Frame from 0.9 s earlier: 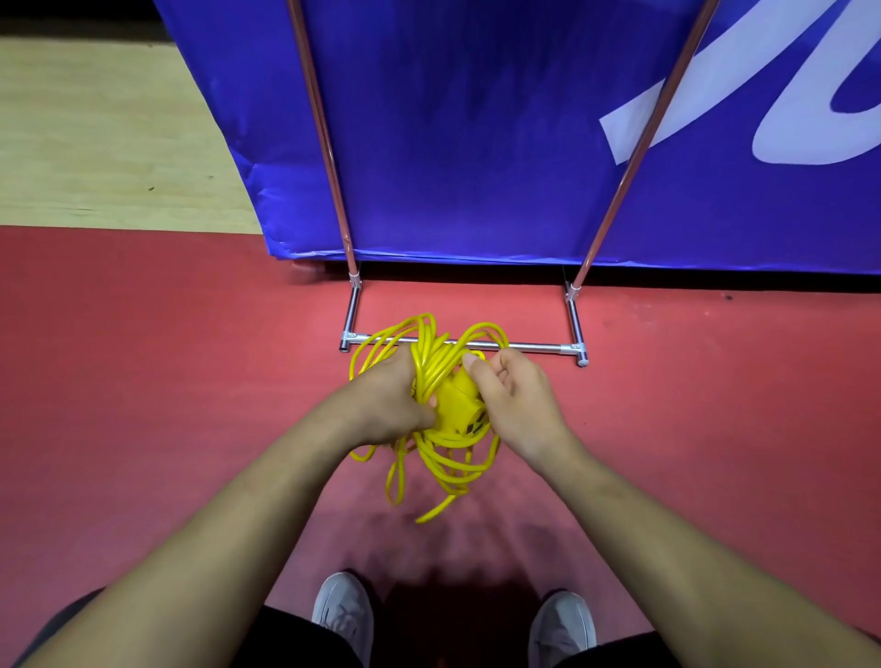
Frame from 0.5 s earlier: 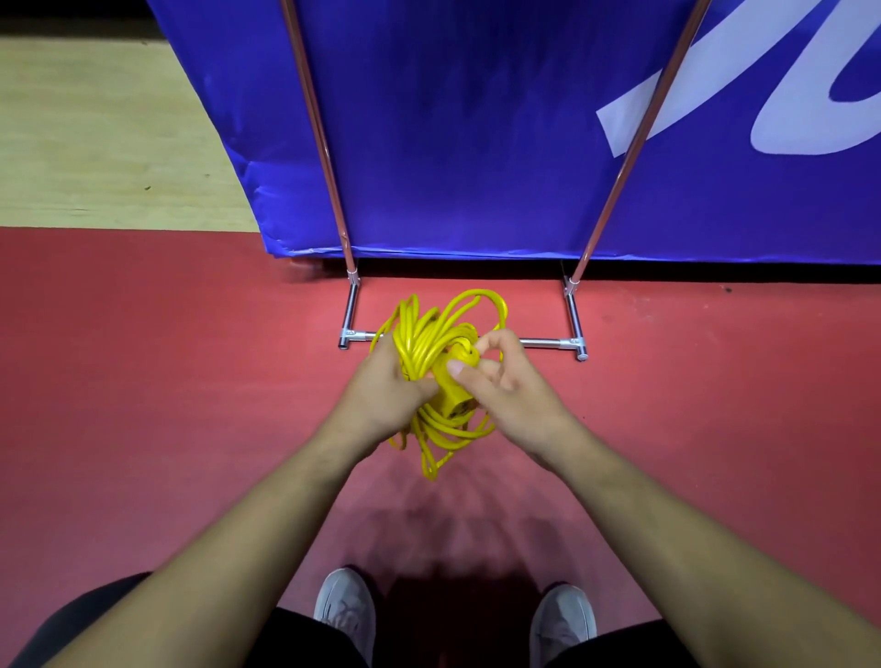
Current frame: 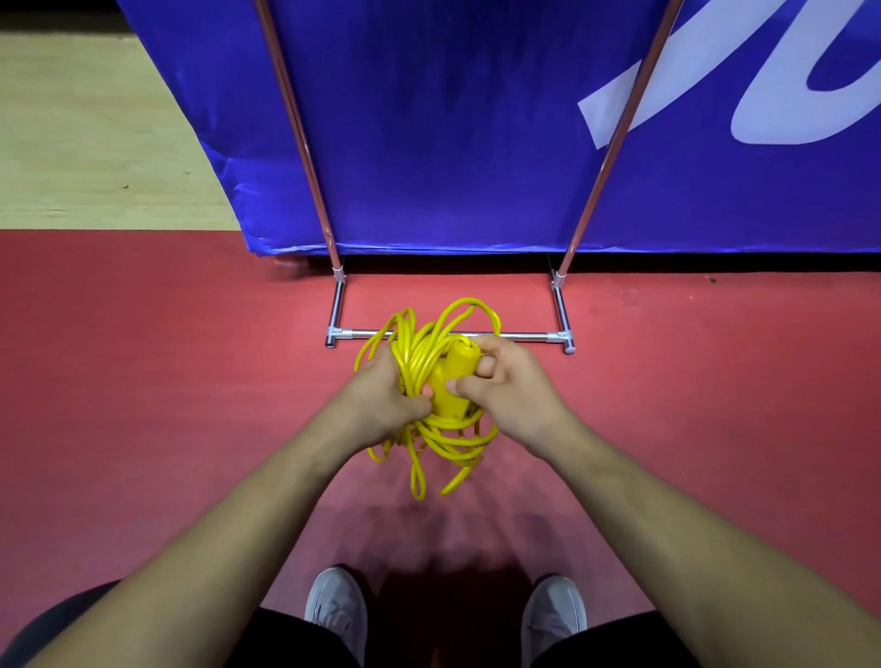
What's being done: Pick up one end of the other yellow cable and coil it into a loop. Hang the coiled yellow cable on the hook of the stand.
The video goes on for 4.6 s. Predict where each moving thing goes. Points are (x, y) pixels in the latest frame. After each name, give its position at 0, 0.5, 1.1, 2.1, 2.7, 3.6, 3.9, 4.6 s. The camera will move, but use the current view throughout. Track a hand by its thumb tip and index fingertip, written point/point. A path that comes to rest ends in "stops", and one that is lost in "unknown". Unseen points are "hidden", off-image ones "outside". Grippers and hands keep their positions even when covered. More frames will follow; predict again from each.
coiled yellow extension cable: (432, 386) (427, 383) (431, 371) (416, 362) (413, 376) (449, 343) (500, 302) (558, 102)
left hand: (432, 399)/(423, 364) (426, 386)/(424, 382) (430, 382)/(426, 369) (440, 400)/(436, 367) (409, 374)/(438, 311) (434, 338)/(456, 273) (471, 299)/(478, 186) (535, 49)/outside
right hand: (448, 387)/(441, 362) (442, 366)/(434, 342) (458, 349)/(462, 340) (448, 343)/(451, 331) (420, 400)/(429, 397) (460, 337)/(471, 302) (523, 241)/(548, 210) (622, 55)/(646, 5)

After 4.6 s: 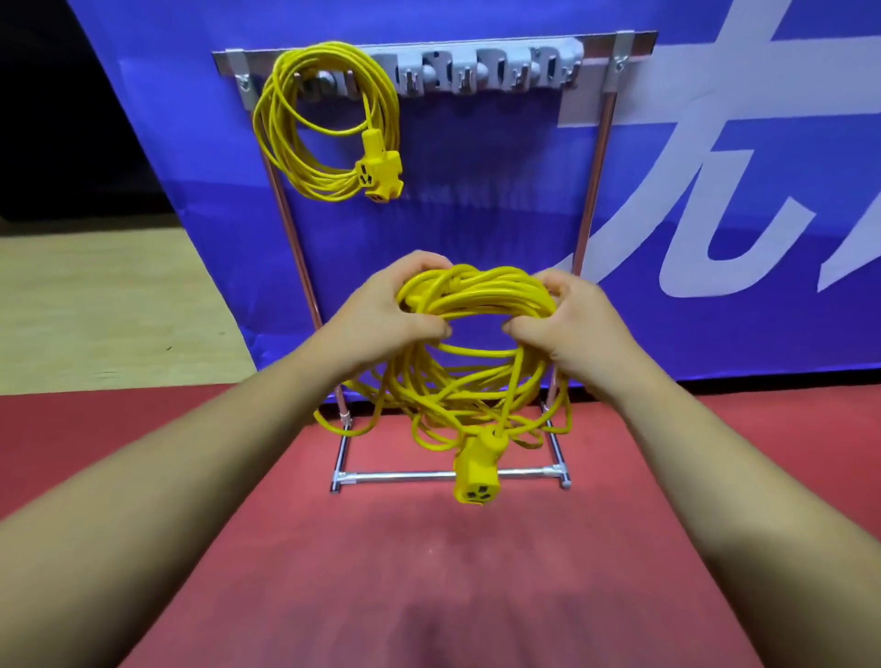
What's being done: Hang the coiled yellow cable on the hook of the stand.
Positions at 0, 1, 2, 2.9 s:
coiled yellow extension cable: (471, 355) (568, 27) (549, 74) (548, 70)
left hand: (451, 331)/(455, 275) (542, 12)/outside (534, 65)/(529, 40) (515, 52)/(520, 32)
right hand: (507, 326)/(517, 299) (604, 9)/outside (583, 70)/(576, 35) (591, 51)/(599, 73)

